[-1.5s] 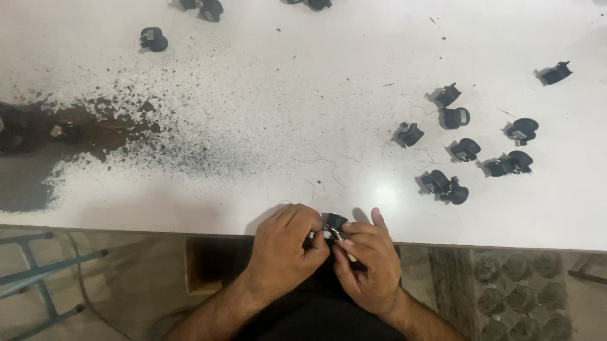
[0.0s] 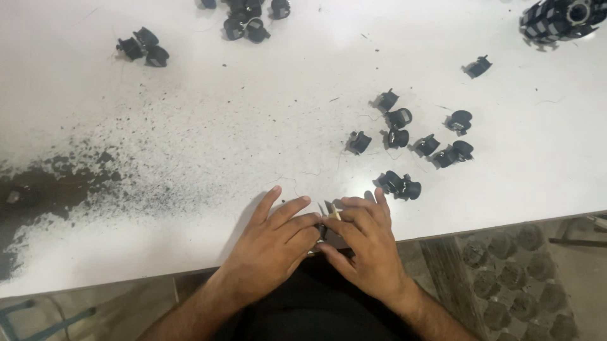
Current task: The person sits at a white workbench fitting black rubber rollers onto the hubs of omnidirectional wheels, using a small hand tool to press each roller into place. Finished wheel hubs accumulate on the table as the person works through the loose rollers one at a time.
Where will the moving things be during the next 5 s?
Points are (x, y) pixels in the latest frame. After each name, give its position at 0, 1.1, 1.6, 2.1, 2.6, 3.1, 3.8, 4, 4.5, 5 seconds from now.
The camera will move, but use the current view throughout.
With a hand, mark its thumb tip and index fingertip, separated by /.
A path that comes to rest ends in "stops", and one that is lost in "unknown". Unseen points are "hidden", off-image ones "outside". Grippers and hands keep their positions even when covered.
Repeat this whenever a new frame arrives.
small cream-handled blade tool: (333, 211) (327, 253) (320, 254) (317, 246) (332, 209) (324, 213) (319, 218) (319, 220) (333, 242) (325, 252)
black roller: (321, 232) (315, 231) (311, 230) (309, 231) (308, 229) (310, 232) (307, 237) (309, 241) (311, 236) (313, 235)
left hand: (313, 251)/(313, 237) (313, 244)/(310, 243) (303, 244)/(301, 241) (299, 244)/(302, 239) (292, 243)/(285, 218) (292, 245)/(290, 240) (295, 248)/(296, 247) (300, 242)/(296, 237) (296, 249)/(291, 248) (299, 246)/(293, 245)
right hand: (324, 247)/(325, 219) (322, 255)/(327, 250) (321, 263)/(323, 256) (318, 253)/(318, 252) (329, 243)/(326, 220) (313, 247)/(318, 225) (311, 255)/(315, 231) (312, 256)/(313, 233) (323, 258)/(325, 246) (321, 257)/(326, 250)

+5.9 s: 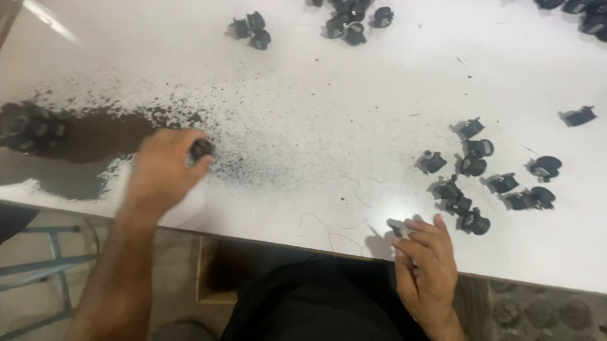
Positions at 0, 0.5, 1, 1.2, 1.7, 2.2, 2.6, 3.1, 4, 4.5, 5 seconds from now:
small cream-handled blade tool: (398, 232) (388, 223) (391, 232) (396, 243) (374, 264) (373, 266) (365, 258) (365, 250) (381, 223) (376, 226) (377, 256)
black roller: (200, 150) (362, 235) (370, 237) (366, 236) (366, 236) (367, 237) (364, 234) (364, 234) (367, 234) (367, 240) (371, 238)
left hand: (210, 162)/(206, 150) (366, 259)/(348, 219) (354, 250)/(357, 242) (352, 250)/(350, 241) (354, 251)/(355, 248) (353, 244)/(352, 241) (351, 244)/(350, 244) (350, 246)/(353, 241) (346, 241)/(347, 232) (356, 241)/(355, 233) (351, 249)/(346, 245)
right hand: (402, 248)/(399, 242) (366, 252)/(377, 230) (367, 252)/(384, 241) (373, 255)/(381, 246) (365, 262)/(374, 258) (365, 262)/(373, 260) (363, 266)/(369, 263) (362, 260)/(366, 260) (362, 252)/(374, 233) (359, 258)/(370, 239) (369, 265)/(378, 258)

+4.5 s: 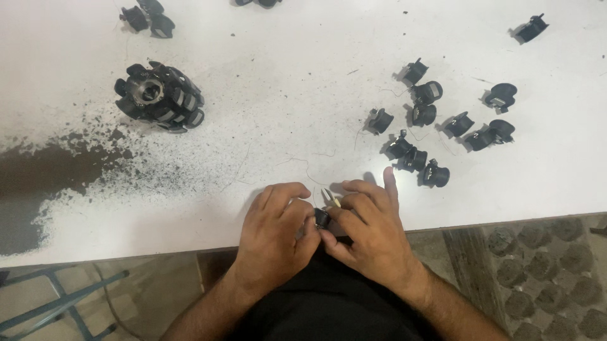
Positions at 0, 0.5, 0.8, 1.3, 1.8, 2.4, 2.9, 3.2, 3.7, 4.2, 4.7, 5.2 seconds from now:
small cream-handled blade tool: (333, 199) (338, 230) (339, 242) (333, 235) (470, 190) (528, 54) outside (365, 68) (340, 199) (385, 185) (376, 204) (348, 215)
black roller: (322, 218) (324, 215) (323, 215) (321, 214) (363, 185) hidden hidden hidden hidden hidden hidden hidden
bunch of black rollers: (440, 124) (440, 124) (440, 124) (440, 124) (440, 124) (493, 90) outside outside outside outside outside hidden
black wheel hub with metal center: (148, 91) (148, 91) (148, 91) (148, 91) (148, 91) (148, 91) (148, 91) (148, 91) (148, 91) (227, 181) (321, 203) (319, 202)
left hand: (312, 221)/(306, 214) (311, 230)/(303, 227) (311, 231)/(305, 229) (308, 231)/(305, 228) (333, 243)/(325, 200) (466, 147)/(492, 61) (366, 193)/(380, 154) (218, 263)/(219, 232) (147, 130)/(126, 107) (256, 213)/(223, 127) (337, 236)/(341, 204) (321, 208)/(316, 198)
right hand: (323, 235)/(329, 214) (334, 241)/(338, 233) (334, 244)/(335, 237) (331, 240)/(332, 237) (455, 198)/(476, 189) (532, 55)/(529, 50) outside (364, 70)/(363, 64) (344, 201)/(338, 203) (388, 193)/(393, 183) (373, 211)/(386, 199) (342, 216)/(347, 204)

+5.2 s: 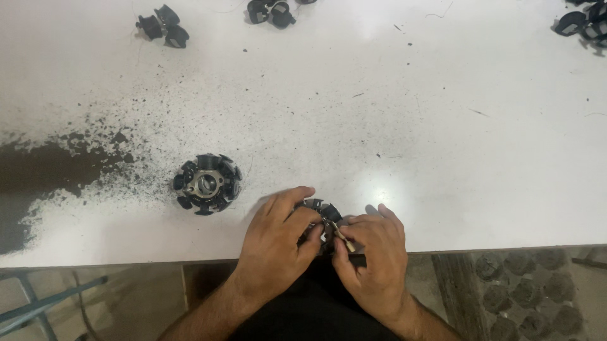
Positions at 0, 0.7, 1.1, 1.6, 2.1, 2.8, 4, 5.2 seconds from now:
small cream-handled blade tool: (345, 240) (342, 240) (340, 243) (348, 247) (351, 228) (343, 248) (345, 248) (405, 183)
black wheel hub with metal center: (318, 225) (318, 227) (315, 225) (314, 228) (317, 228) (324, 235) (323, 234) (379, 156)
left hand: (318, 231)/(313, 221) (320, 229)/(312, 226) (316, 227)/(313, 219) (306, 227)/(295, 218) (316, 227)/(309, 212) (314, 230)/(315, 215) (308, 235)/(307, 223) (261, 210)/(208, 160)
right hand: (339, 241)/(345, 229) (333, 240)/(338, 227) (333, 240)/(338, 232) (338, 243)/(344, 236) (343, 227)/(350, 220) (335, 245)/(343, 240) (335, 243)/(341, 241) (398, 183)/(409, 183)

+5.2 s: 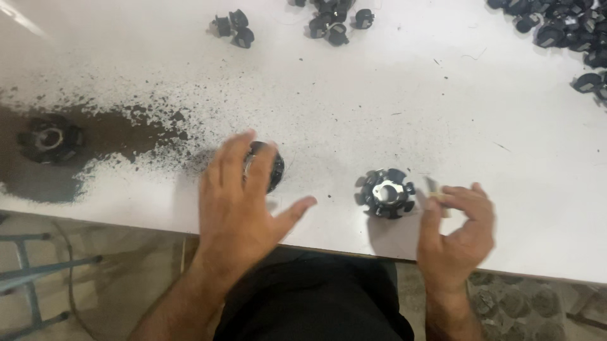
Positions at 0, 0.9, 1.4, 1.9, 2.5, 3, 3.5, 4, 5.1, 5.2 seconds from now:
small cream-handled blade tool: (436, 195) (372, 235) (360, 240) (359, 237) (359, 237) (365, 229) (366, 224) (359, 234) (349, 229) (346, 222)
black wheel hub with metal center: (260, 168) (341, 217) (338, 221) stops
left hand: (303, 200)/(270, 147) (347, 230)/(343, 211) (335, 223)/(334, 212) (339, 223)/(335, 217) (336, 222)/(336, 214) (334, 217)/(329, 204) (328, 217)/(328, 208) (329, 214)/(329, 204) (325, 219)/(323, 210) (325, 220)/(323, 210)
right hand: (429, 195)/(441, 195) (368, 239)/(379, 230) (350, 238)/(359, 228) (351, 236)/(358, 225) (351, 236)/(356, 227) (358, 226)/(366, 222) (356, 223)/(363, 214) (348, 234)/(356, 223) (343, 230)/(349, 224) (344, 230)/(347, 223)

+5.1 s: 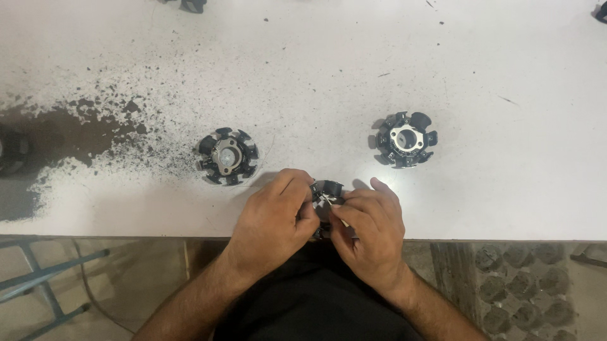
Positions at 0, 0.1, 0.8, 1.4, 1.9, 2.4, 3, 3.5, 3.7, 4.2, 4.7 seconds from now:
small cream-handled blade tool: (338, 214) (334, 207) (440, 174) (345, 213) (341, 209) (345, 209) (342, 214) stops
black wheel hub with metal center: (322, 208) (321, 209) (418, 173) (425, 174) stops
black wheel hub with metal center: (227, 156) (227, 156) (306, 200) (316, 204) (315, 202) (317, 200) (313, 201) (311, 201) (312, 203) (316, 204) (318, 206)
left hand: (310, 206)/(306, 196) (310, 207)/(306, 197) (304, 230)/(313, 153) (317, 204)/(312, 190) (320, 207)/(317, 198) (316, 199)/(314, 193) (312, 208)/(306, 190) (314, 203)/(309, 194) (316, 211)/(315, 201) (319, 203)/(312, 198) (319, 205)/(314, 198)
right hand: (332, 215)/(337, 209) (333, 214)/(334, 209) (432, 175)/(444, 169) (338, 215)/(342, 205) (332, 210)/(337, 200) (335, 210)/(339, 200) (331, 213)/(337, 202) (328, 212)/(335, 205) (329, 212)/(335, 204) (338, 218)/(348, 211) (333, 214)/(341, 209)

